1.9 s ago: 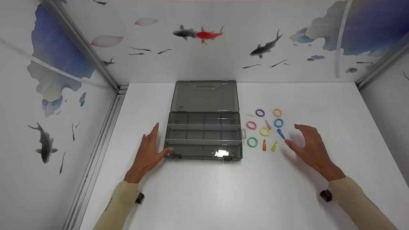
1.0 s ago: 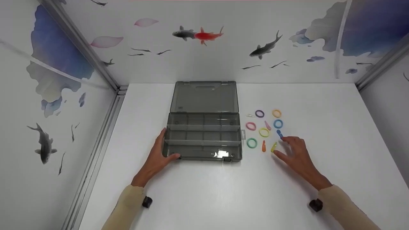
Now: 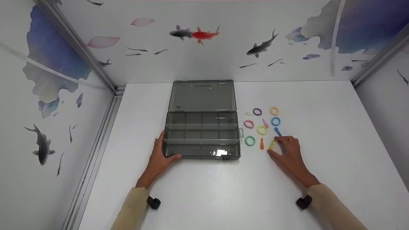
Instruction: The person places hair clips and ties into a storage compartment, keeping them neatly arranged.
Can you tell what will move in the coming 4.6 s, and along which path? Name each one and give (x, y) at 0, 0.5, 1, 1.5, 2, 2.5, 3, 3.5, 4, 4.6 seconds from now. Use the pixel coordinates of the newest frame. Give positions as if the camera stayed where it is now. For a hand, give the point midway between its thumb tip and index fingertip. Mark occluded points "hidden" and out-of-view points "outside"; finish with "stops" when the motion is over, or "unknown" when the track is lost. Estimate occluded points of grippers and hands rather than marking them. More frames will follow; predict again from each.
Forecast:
yellow hair clip: (272, 146) (272, 145) (272, 143) (264, 131) (256, 124) (245, 121) (235, 120) (223, 118) (210, 118) (199, 120)
right hand: (273, 145) (273, 145) (272, 143) (265, 133) (257, 125) (246, 122) (238, 121) (225, 120) (212, 120) (202, 122)

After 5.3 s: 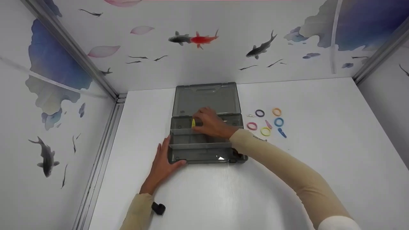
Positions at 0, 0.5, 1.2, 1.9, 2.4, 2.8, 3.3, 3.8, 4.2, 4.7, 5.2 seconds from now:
right hand: (196, 124) (192, 124) (190, 124) (204, 117) (219, 114) (231, 116) (247, 122) (260, 134) (265, 142) (268, 146) (268, 146)

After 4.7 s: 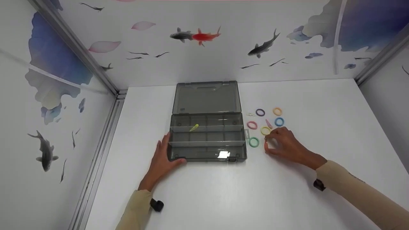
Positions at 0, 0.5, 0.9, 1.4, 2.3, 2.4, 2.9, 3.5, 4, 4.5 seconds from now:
orange hair clip: (266, 146) (266, 146) (266, 146) (265, 144) (262, 129) (261, 128) (254, 120) (243, 118) (234, 118) (228, 118)
right hand: (267, 146) (268, 146) (267, 145) (267, 144) (264, 130) (264, 128) (255, 122) (245, 119) (237, 120) (231, 120)

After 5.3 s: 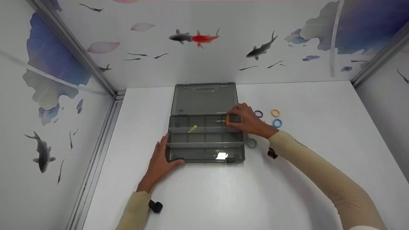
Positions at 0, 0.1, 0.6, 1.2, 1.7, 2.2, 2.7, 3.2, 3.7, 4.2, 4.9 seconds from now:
orange hair clip: (228, 119) (227, 119) (227, 127) stops
blue hair clip: hidden hidden hidden hidden hidden (279, 133) (279, 133) (279, 133) (280, 134) (275, 128) (255, 120)
right hand: (230, 121) (230, 121) (236, 121) (256, 122) (269, 130) (275, 134) (279, 136) (280, 136) (281, 136) (276, 131) (256, 123)

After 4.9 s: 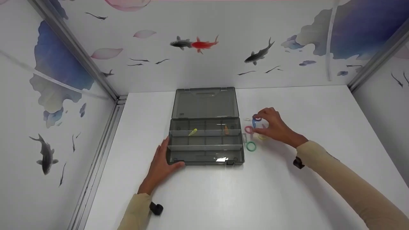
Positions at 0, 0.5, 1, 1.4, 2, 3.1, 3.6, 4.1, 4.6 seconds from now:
blue hair clip: (254, 123) (242, 120) (232, 120) (224, 121) (212, 121) (194, 121) (191, 122) (190, 123) (189, 130)
right hand: (255, 126) (243, 122) (234, 122) (225, 123) (214, 123) (196, 122) (193, 124) (192, 125) (197, 120)

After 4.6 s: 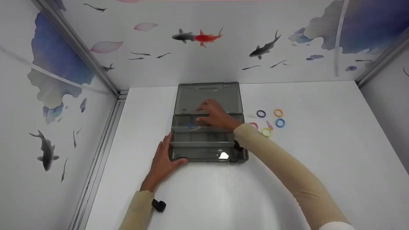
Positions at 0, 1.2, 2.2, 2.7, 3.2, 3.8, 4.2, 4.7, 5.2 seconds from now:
pink hair tie: (254, 126) (254, 126) (252, 126) (253, 126) (254, 119) (245, 120) (237, 124) (226, 127) (215, 128)
right hand: (200, 116) (238, 114) (255, 128) (256, 128) (257, 122) (248, 123) (240, 127) (229, 129) (219, 131)

